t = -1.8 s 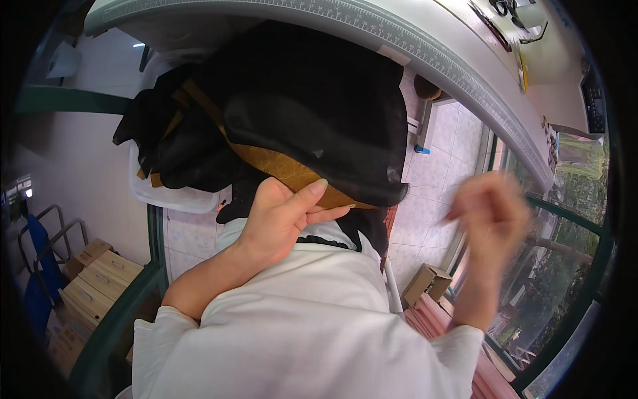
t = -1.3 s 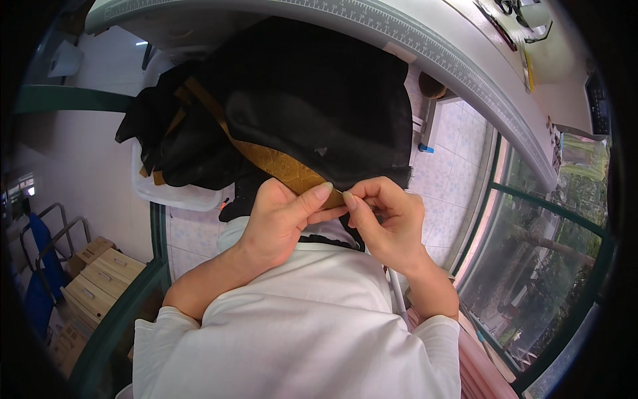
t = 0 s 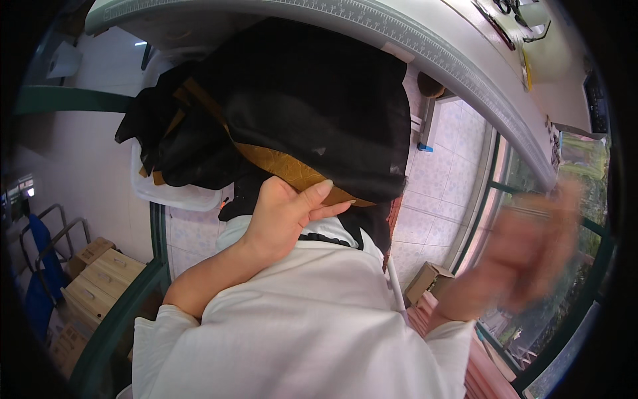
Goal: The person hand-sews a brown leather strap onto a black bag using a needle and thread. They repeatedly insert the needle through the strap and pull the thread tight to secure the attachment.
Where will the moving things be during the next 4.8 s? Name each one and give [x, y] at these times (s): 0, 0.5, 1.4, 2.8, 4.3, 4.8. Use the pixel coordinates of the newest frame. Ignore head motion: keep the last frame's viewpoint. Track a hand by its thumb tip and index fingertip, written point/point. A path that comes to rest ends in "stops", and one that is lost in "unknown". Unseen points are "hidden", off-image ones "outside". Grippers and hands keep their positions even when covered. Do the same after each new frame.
left hand: [325, 183]/[342, 179] [318, 180]/[336, 176] [319, 183]/[337, 194] [319, 182]/[340, 178] [323, 184]/[340, 193] [322, 183]/[337, 184]

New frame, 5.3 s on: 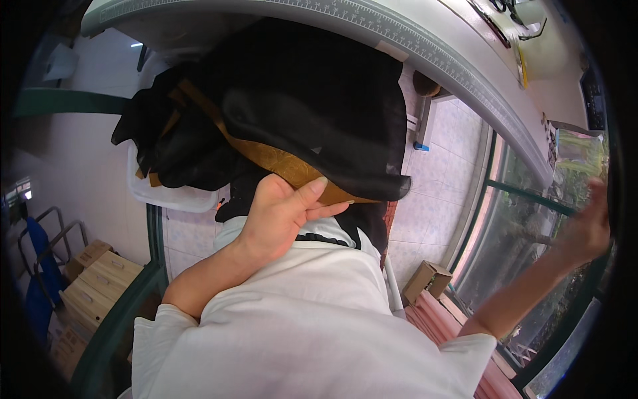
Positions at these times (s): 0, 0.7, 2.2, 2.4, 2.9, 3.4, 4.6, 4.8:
left hand: [317, 179]/[337, 175] [319, 183]/[336, 193] [318, 179]/[339, 184] [318, 181]/[337, 188] [319, 185]/[332, 205] [320, 186]/[334, 200] [317, 178]/[337, 171] [316, 183]/[335, 185]

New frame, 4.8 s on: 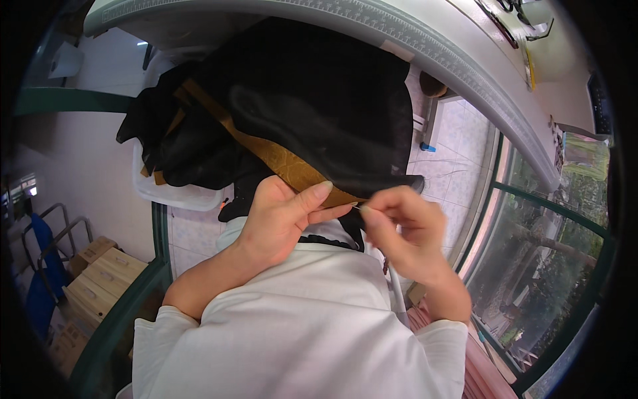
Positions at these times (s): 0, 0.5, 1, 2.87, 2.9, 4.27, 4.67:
sewing needle with thread: [356, 206] [344, 192] [343, 192] [340, 191] [340, 191] hidden hidden
right hand: [369, 213]/[369, 211] [352, 198]/[355, 196] [351, 197]/[353, 197] [350, 197]/[352, 197] [350, 197]/[352, 196] [603, 237]/[598, 226] [596, 179]/[589, 175]

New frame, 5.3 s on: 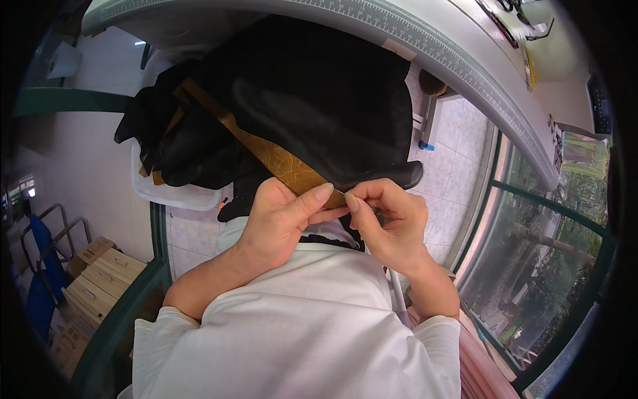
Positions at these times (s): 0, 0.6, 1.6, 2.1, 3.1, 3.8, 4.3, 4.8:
sewing needle with thread: [342, 193] [339, 192] hidden hidden [338, 192] [348, 200] [355, 207] [339, 191]
left hand: [324, 186]/[342, 192] [323, 184]/[340, 199] [326, 186]/[339, 187] [318, 181]/[338, 183] [323, 182]/[331, 211] [318, 184]/[338, 178] [317, 185]/[336, 193] [320, 183]/[339, 197]
right hand: [351, 199]/[353, 199] [347, 198]/[353, 195] [422, 213]/[426, 199] unknown

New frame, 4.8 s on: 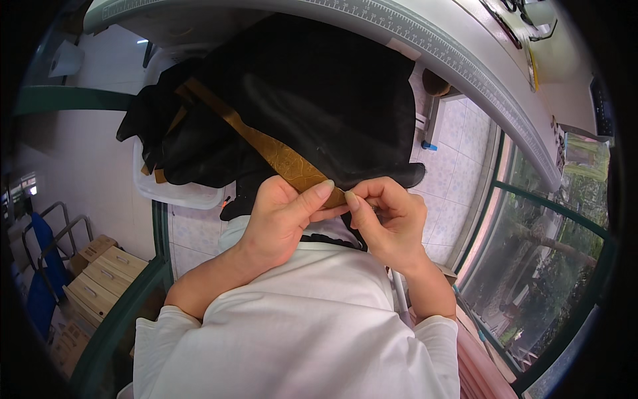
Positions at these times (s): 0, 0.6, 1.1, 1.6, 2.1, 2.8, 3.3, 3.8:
left hand: [324, 182]/[342, 196] [325, 182]/[342, 198] [326, 183]/[338, 185] [323, 175]/[347, 177] [320, 180]/[333, 207] [325, 182]/[342, 196] [329, 182]/[342, 186] [325, 179]/[348, 176]
right hand: [351, 198]/[354, 198] [346, 200]/[352, 194] [383, 204]/[392, 195] [592, 166]/[587, 166] [348, 196]/[352, 194] [346, 196]/[351, 193] [379, 193]/[386, 188] [592, 173]/[588, 167]

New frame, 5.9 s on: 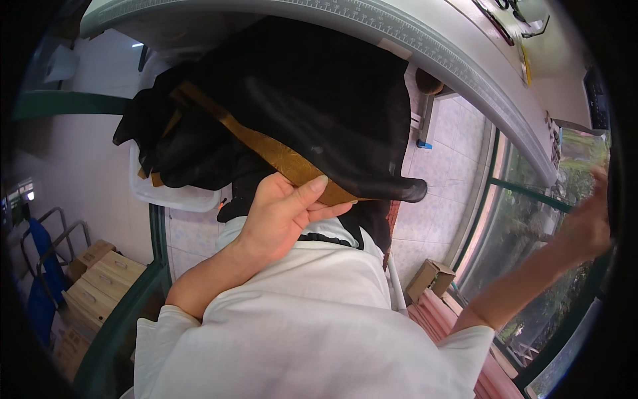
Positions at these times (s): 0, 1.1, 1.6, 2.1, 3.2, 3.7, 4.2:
left hand: [318, 178]/[342, 175] [317, 181]/[335, 195] [326, 187]/[339, 189] [318, 180]/[338, 173] [320, 182]/[335, 199] [325, 187]/[335, 185] [328, 188]/[342, 186]
right hand: [582, 181]/[584, 166] [340, 196]/[346, 192] [340, 188]/[349, 183] unknown

